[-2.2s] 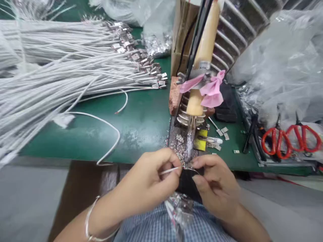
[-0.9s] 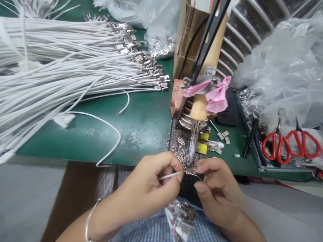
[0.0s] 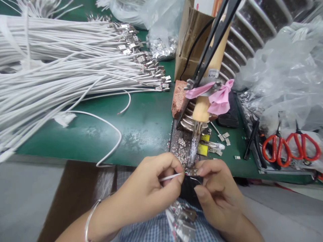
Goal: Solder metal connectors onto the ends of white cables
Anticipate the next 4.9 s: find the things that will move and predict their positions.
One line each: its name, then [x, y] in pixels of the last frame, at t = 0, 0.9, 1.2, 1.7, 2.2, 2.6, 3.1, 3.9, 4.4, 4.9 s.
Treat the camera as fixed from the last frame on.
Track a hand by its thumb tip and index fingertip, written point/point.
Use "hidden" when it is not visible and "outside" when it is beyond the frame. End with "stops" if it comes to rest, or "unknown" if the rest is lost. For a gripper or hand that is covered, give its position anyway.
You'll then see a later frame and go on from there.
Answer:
left hand: [176, 179]/[179, 185] [177, 178]/[179, 185] [176, 181]/[180, 185] [177, 181]/[181, 187] [178, 179]/[180, 187] [178, 176]/[177, 187] [178, 174]/[178, 183] stops
right hand: [199, 186]/[206, 199] [202, 189]/[206, 201] [201, 190]/[206, 202] [201, 192]/[204, 204] [200, 190]/[205, 202] [198, 186]/[203, 199] [195, 180]/[199, 193] [196, 182]/[201, 196] [197, 184]/[199, 196] [198, 185]/[200, 197]

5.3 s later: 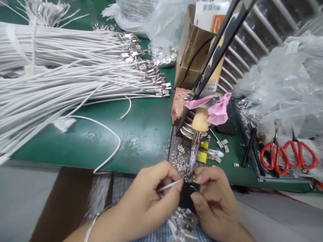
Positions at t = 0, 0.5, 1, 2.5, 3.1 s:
bunch of white cables with metal connectors: [174, 212] [174, 214] [173, 219] [178, 218] [178, 219]
thin solder wire: [193, 188] [192, 191] [193, 200] hidden hidden
left hand: [178, 181]/[177, 192] [176, 184]/[177, 195] [176, 191]/[176, 202] [179, 188]/[181, 199] [177, 189]/[180, 199]
right hand: [197, 193]/[199, 206] [198, 195]/[200, 209] [198, 208]/[200, 218] [201, 191]/[199, 194] [200, 190]/[198, 194]

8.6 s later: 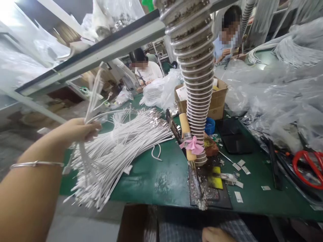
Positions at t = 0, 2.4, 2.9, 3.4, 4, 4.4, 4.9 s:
bunch of white cables with metal connectors: [87, 128] hidden hidden [114, 170] [136, 195] [131, 198] [119, 197]

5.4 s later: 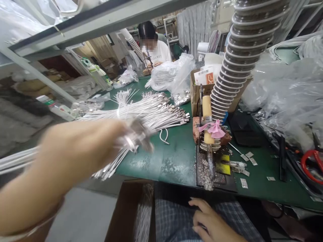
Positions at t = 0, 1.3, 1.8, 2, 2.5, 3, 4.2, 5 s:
thin solder wire: hidden hidden [225, 198] [223, 207] hidden hidden hidden hidden
right hand: [200, 230]/[194, 231] [223, 207]/[220, 201] [230, 201]/[227, 201] [227, 213]/[224, 208] [239, 205]/[224, 227] [212, 202]/[224, 213] [217, 203]/[215, 216] [215, 200]/[209, 201]

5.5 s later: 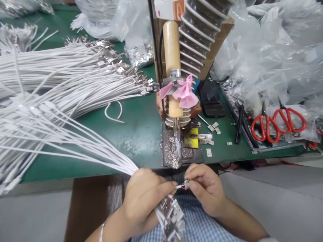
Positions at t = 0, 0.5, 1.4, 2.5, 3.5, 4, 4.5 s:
bunch of white cables with metal connectors: [115, 159] [117, 156] [115, 157] [115, 156] [112, 153] stops
thin solder wire: hidden hidden [193, 189] [186, 172] [185, 167] stops
left hand: [173, 193]/[178, 188] [170, 191]/[177, 186] [169, 187]/[174, 182] [168, 182]/[172, 177] [166, 176]/[171, 173] stops
right hand: [194, 184]/[189, 178] [189, 177]/[187, 179] [203, 184]/[195, 191] [191, 176]/[197, 186] [191, 171]/[198, 183] stops

